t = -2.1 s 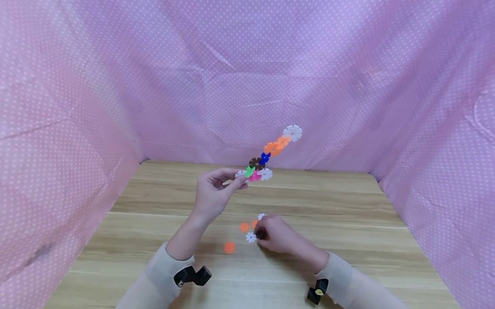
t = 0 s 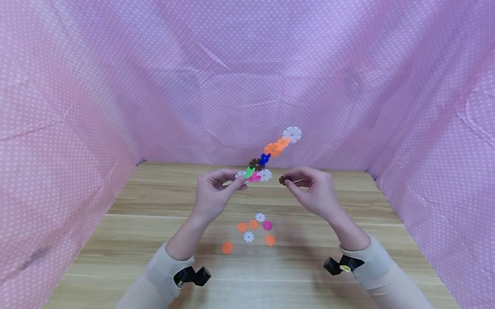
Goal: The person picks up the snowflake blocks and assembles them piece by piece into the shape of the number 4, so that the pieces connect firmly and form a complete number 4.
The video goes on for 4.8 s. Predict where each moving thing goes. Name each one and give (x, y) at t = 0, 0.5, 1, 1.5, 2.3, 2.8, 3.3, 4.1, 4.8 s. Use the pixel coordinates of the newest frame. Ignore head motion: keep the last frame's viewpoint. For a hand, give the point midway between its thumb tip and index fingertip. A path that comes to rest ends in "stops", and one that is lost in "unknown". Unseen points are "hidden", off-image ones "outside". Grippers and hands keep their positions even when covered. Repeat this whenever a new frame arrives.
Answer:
multicolored snowflake block assembly: (264, 161) (264, 160) (268, 160) (272, 161) (275, 165) (275, 164) (274, 166) (279, 168) (271, 163)
right hand: (284, 181) (287, 179) (287, 177) (286, 178) (289, 185) (286, 184) (286, 184) (288, 187) (286, 193)

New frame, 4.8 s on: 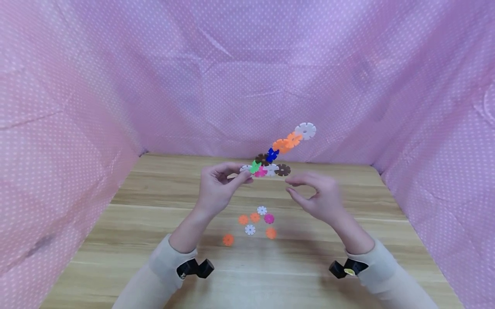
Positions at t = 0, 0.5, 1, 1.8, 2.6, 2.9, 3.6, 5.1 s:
orange snowflake block: (271, 233) (271, 233) (271, 233) (272, 236) (275, 228) (284, 206) (299, 171) (296, 173)
right hand: (287, 188) (272, 212) (266, 224) (264, 241) (269, 232) (279, 209) (298, 171) (296, 170)

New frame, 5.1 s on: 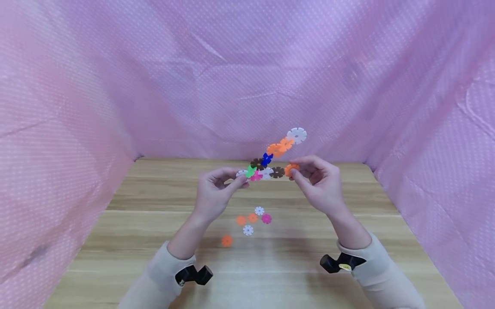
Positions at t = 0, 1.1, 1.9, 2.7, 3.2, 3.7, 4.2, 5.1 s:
multicolored snowflake block assembly: (267, 160) (265, 161) (264, 160) (263, 161) (262, 161) (253, 155) stops
brown snowflake block: (278, 173) (276, 174) (275, 174) (274, 177) (274, 173) (266, 168) stops
orange snowflake block: (292, 171) (288, 171) (287, 173) (284, 177) (285, 173) (277, 166) stops
left hand: (243, 178) (241, 176) (241, 177) (240, 178) (242, 179) (232, 173) (228, 170) (226, 170)
right hand: (291, 169) (287, 171) (287, 175) (286, 178) (284, 173) (267, 180) (225, 218) (220, 244)

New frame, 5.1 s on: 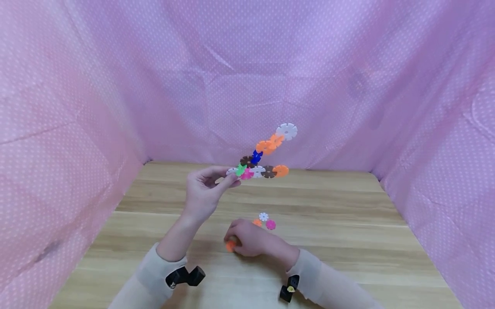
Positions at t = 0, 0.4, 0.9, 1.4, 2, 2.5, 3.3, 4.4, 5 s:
orange snowflake block: (230, 245) (231, 246) (248, 234) (279, 201) (295, 178) (294, 175) (294, 169) (290, 173) (294, 173)
right hand: (225, 247) (228, 252) (241, 240) (274, 206) (293, 181) (296, 176) (296, 174) (293, 179) (296, 179)

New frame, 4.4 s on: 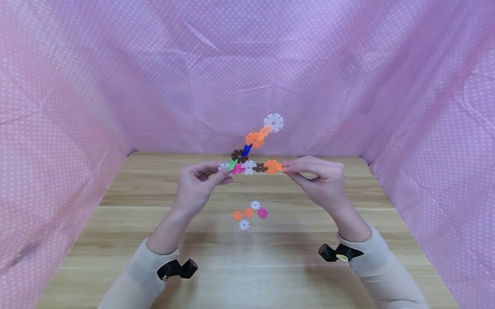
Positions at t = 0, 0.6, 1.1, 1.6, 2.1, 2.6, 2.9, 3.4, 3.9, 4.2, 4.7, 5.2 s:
multicolored snowflake block assembly: (247, 153) (252, 151) (245, 149) (241, 145) (237, 143) stops
brown snowflake block: (261, 167) (266, 166) (260, 162) (255, 159) (251, 157) stops
orange snowflake block: (271, 166) (276, 165) (270, 160) (266, 157) (262, 156) stops
orange snowflake block: (281, 167) (284, 166) (283, 161) (278, 158) (274, 156) stops
magenta snowflake block: (262, 213) (262, 213) (262, 213) (262, 213) (262, 213) (262, 213) (262, 213) (262, 213) (262, 213) (262, 213) (263, 214) (268, 204)
left hand: (225, 172) (228, 170) (223, 167) (218, 165) (214, 163) stops
right hand: (284, 171) (287, 171) (288, 163) (288, 163) (284, 168) (275, 180) (270, 190) (265, 204) (259, 216) (258, 219) (259, 220) (264, 207)

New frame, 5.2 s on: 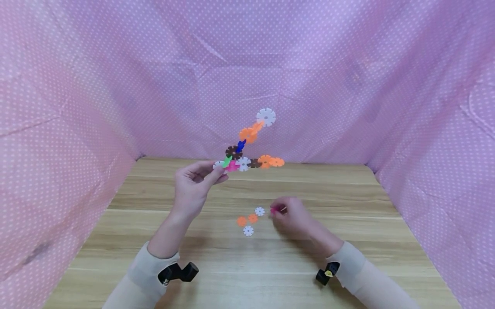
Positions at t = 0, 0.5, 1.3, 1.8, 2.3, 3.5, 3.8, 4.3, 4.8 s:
multicolored snowflake block assembly: (241, 149) (241, 149) (247, 154) (246, 154) (243, 155) (248, 161) (255, 164) (247, 166) (246, 167)
brown snowflake block: (255, 163) (255, 163) (260, 168) (260, 168) (257, 168) (262, 173) (270, 174) (268, 177) (266, 178)
orange snowflake block: (265, 161) (265, 161) (270, 165) (271, 165) (266, 167) (272, 171) (280, 169) (277, 170) (275, 171)
orange snowflake block: (278, 162) (277, 162) (282, 166) (282, 167) (277, 168) (283, 172) (291, 165) (287, 164) (285, 166)
magenta snowflake block: (275, 210) (294, 168) (294, 166) (294, 166) (288, 169) (296, 171) (302, 161) (296, 158) (294, 160)
left hand: (219, 168) (220, 167) (224, 171) (225, 172) (222, 174) (228, 182) (240, 184) (260, 180) (261, 182)
right hand: (270, 213) (292, 167) (292, 164) (291, 164) (287, 167) (292, 167) (297, 156) stops

